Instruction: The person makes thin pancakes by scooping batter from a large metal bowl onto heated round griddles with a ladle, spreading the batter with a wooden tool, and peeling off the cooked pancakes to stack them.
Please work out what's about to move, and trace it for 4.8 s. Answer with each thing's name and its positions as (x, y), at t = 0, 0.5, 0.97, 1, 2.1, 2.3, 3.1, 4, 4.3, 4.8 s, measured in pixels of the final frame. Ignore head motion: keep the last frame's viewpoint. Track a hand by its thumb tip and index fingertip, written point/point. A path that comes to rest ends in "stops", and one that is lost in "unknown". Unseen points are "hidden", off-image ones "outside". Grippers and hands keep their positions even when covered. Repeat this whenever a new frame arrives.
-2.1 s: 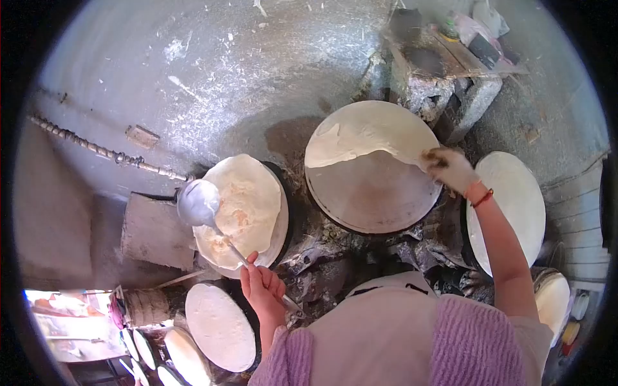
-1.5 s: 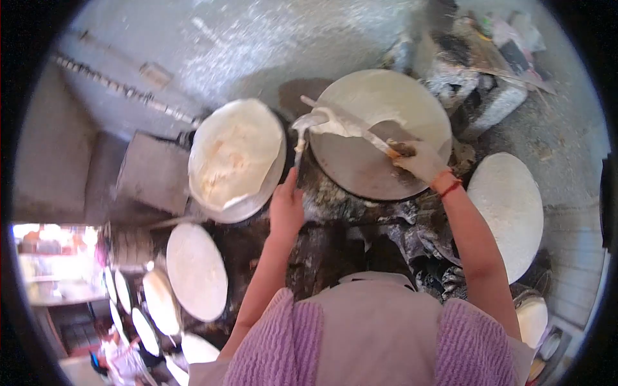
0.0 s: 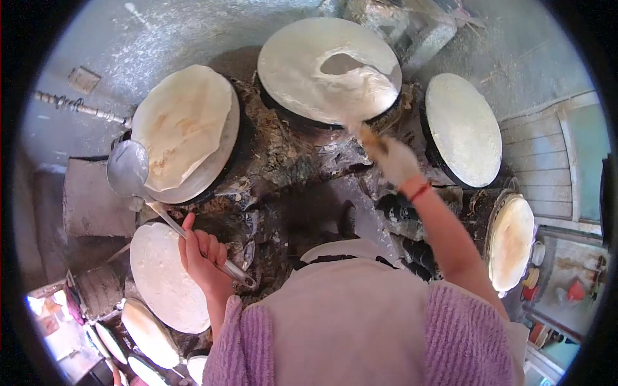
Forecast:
long metal ladle: (162, 212) (205, 186) (171, 174) (170, 175) (349, 130) (342, 124) (195, 245) (192, 357) (198, 365) outside
long flat wooden spreader: (350, 121) (382, 73) (377, 82) (390, 86) (345, 96) (382, 108) (389, 99) (143, 192) (89, 128) (88, 322)
thin pancake with browned center: (182, 127) (182, 127) (182, 127) (182, 127) (182, 127) (182, 127) (182, 127) (182, 127) (134, 110) (97, 263)
left hand: (186, 230)/(191, 214) (230, 209)/(234, 196) (198, 196)/(201, 187) (197, 196)/(200, 188) (369, 131)/(367, 132) (331, 130)/(347, 120) (190, 267)/(207, 251) (209, 375)/(203, 358) (216, 385)/(206, 366) outside
right hand: (370, 148)/(381, 147) (403, 93)/(400, 87) (386, 112)/(389, 104) (391, 114)/(395, 107) (376, 140)/(367, 132) (401, 138)/(388, 128) (409, 156)/(411, 144) (184, 158)/(168, 150) (107, 114)/(96, 103) (62, 290)/(59, 305)

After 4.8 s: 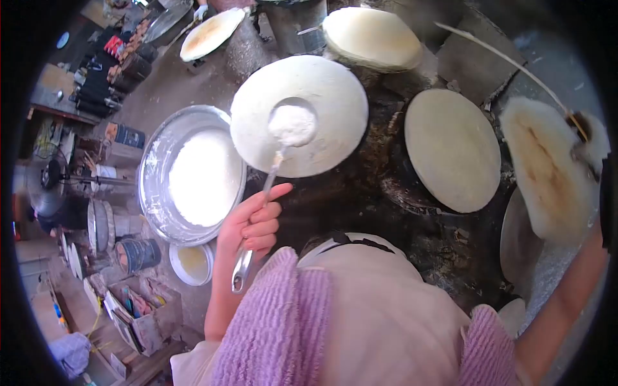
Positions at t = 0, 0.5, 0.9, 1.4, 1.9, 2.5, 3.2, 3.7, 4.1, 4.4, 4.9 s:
long metal ladle: (271, 177) (190, 196) (190, 171) (258, 118) (277, 139) (217, 166) (157, 193) (170, 197) (174, 205) (202, 198) (194, 195)
long flat wooden spreader: (526, 72) outside (444, 6) (427, 44) (325, 126) (353, 126) (320, 172) (267, 137) (204, 178) (208, 178) (219, 187)
thin pancake with browned center: (550, 169) (376, 12) (371, 34) (374, 40) stops
left hand: (262, 196)/(288, 189) (181, 219)/(202, 203) (168, 204)/(196, 184) (234, 140)/(266, 135) (283, 150)/(291, 151) (207, 175)/(232, 167) (158, 217)/(174, 205) (164, 204)/(174, 199) (172, 215)/(182, 216) (202, 204)/(205, 211) (198, 197)/(206, 201)
right hand: (576, 133)/(575, 110) outside (411, 50)/(411, 53) (423, 52)/(427, 57) (339, 164)/(344, 151) (364, 177)/(369, 156) (322, 233)/(333, 218) (267, 185)/(279, 178) (210, 209)/(225, 201) (213, 197)/(223, 189) (241, 210)/(240, 199)

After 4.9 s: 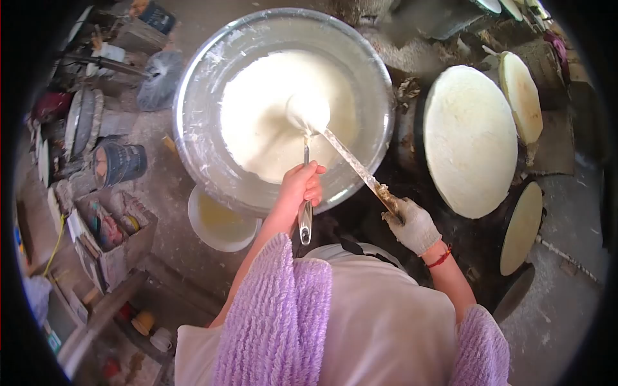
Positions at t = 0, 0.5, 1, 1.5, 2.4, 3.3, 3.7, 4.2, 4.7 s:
long metal ladle: (306, 154) hidden (262, 197) (253, 179) (524, 340) (542, 274) (548, 256) (543, 279) (539, 294)
long flat wooden spreader: (352, 162) (604, 218) (378, 211) (488, 184) (490, 349) (512, 319) (513, 319) (508, 319) (521, 310)
right hand: (387, 215)/(387, 199) (538, 292)/(542, 225) (430, 255)/(410, 236) (469, 270)/(475, 244) (472, 356)/(472, 353) (502, 326)/(502, 323) (503, 327)/(503, 324) (499, 327)/(497, 323) (508, 319)/(508, 313)

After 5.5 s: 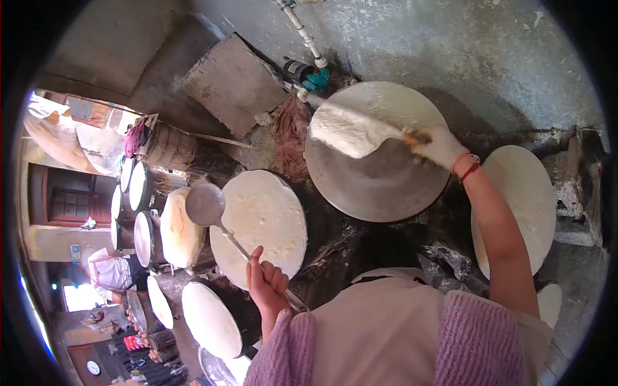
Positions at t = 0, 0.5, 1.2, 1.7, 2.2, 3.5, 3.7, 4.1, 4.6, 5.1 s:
long metal ladle: (237, 244) (266, 201) (338, 243) (240, 248) (232, 268) (317, 216) (317, 223) (358, 241) (323, 253) (217, 377)
long flat wooden spreader: (367, 121) (363, 152) (399, 213) (312, 192) (421, 171) (415, 176) (395, 204) (380, 207) (384, 189) (309, 259)
left hand: (252, 259)/(260, 248) (278, 229)/(270, 213) (336, 284)/(329, 262) (248, 267)/(260, 252) (243, 281)/(251, 272) (318, 235)/(326, 225) (319, 231)/(330, 228) (362, 233)/(372, 233) (312, 265)/(339, 254) (217, 383)/(222, 374)
right hand: (415, 149)/(411, 138) (415, 173)/(410, 164) (420, 266)/(422, 248) (326, 228)/(320, 231) (441, 222)/(440, 221) (413, 219)/(417, 207) (399, 259)/(405, 241) (388, 252)/(386, 236) (408, 239)/(411, 222) (349, 306)/(348, 283)

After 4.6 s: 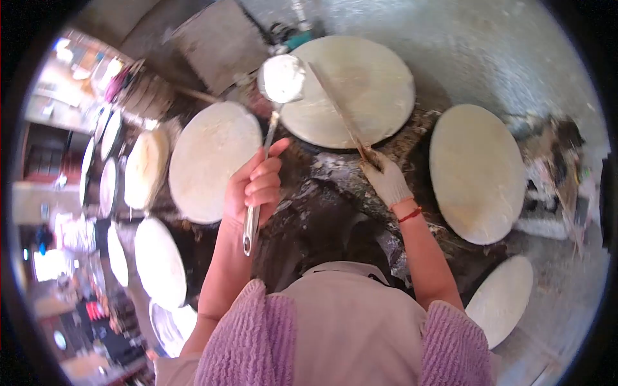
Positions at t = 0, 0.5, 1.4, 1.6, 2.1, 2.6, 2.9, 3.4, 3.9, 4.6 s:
long metal ladle: (269, 137) (150, 308) (182, 365) (180, 362) (174, 367) (174, 369) (166, 367) (154, 352) (168, 360) (180, 370)
long flat wooden spreader: (342, 114) (258, 170) (152, 233) (169, 257) (166, 266) (131, 318) (128, 255) (123, 196) (124, 222) (86, 258)
thin pale round pancake: (160, 262) (160, 262) (160, 262) (160, 262) (160, 262) (160, 262) (160, 262) (160, 262) (157, 270) (139, 276)
left hand: (256, 151)/(285, 140) (150, 317)/(155, 304) (189, 377)/(185, 366) (183, 370)/(181, 360) (178, 374)/(177, 366) (178, 378)/(177, 369) (172, 378)/(171, 368) (158, 365)/(155, 352) (171, 368)/(169, 356) (183, 376)/(181, 367)
right hand: (363, 165)/(368, 152) (295, 230)/(297, 205) (182, 263)/(183, 258) (201, 288)/(201, 283) (194, 294)/(199, 287) (152, 329)/(154, 323) (141, 270)/(142, 262) (137, 213)/(140, 205) (149, 234)/(144, 220) (106, 272)/(100, 254)

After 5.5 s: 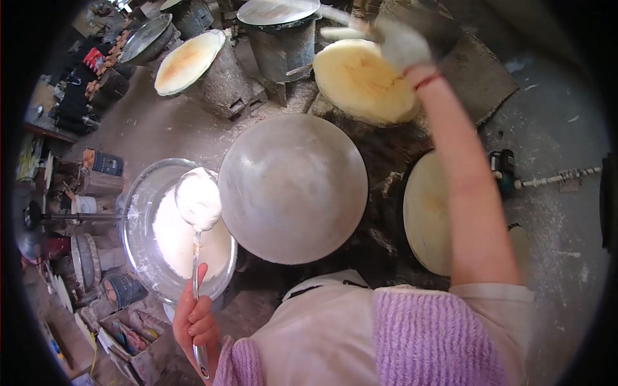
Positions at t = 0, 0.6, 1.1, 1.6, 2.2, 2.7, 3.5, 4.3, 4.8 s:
long metal ladle: (196, 261) (275, 208) (327, 208) (174, 249) (176, 279) (180, 292) (184, 317) (183, 319) (175, 304)
long flat wooden spreader: (338, 16) (349, 84) (363, 214) (362, 212) (306, 188) (294, 184) (277, 189) (271, 178) (274, 198)
left hand: (185, 294)/(198, 271) (254, 225)/(280, 210) (325, 205)/(330, 200) (177, 251)/(171, 240) (184, 284)/(187, 276) (191, 292)/(194, 285) (194, 312)/(196, 310) (189, 315)/(196, 323) (183, 299)/(188, 310)
right hand: (377, 34)/(372, 27) (378, 135)/(384, 115) (365, 275)/(373, 263) (350, 264)/(360, 247) (308, 236)/(317, 221) (312, 230)/(316, 214) (305, 225)/(301, 214) (312, 214)/(306, 200) (329, 226)/(319, 210)

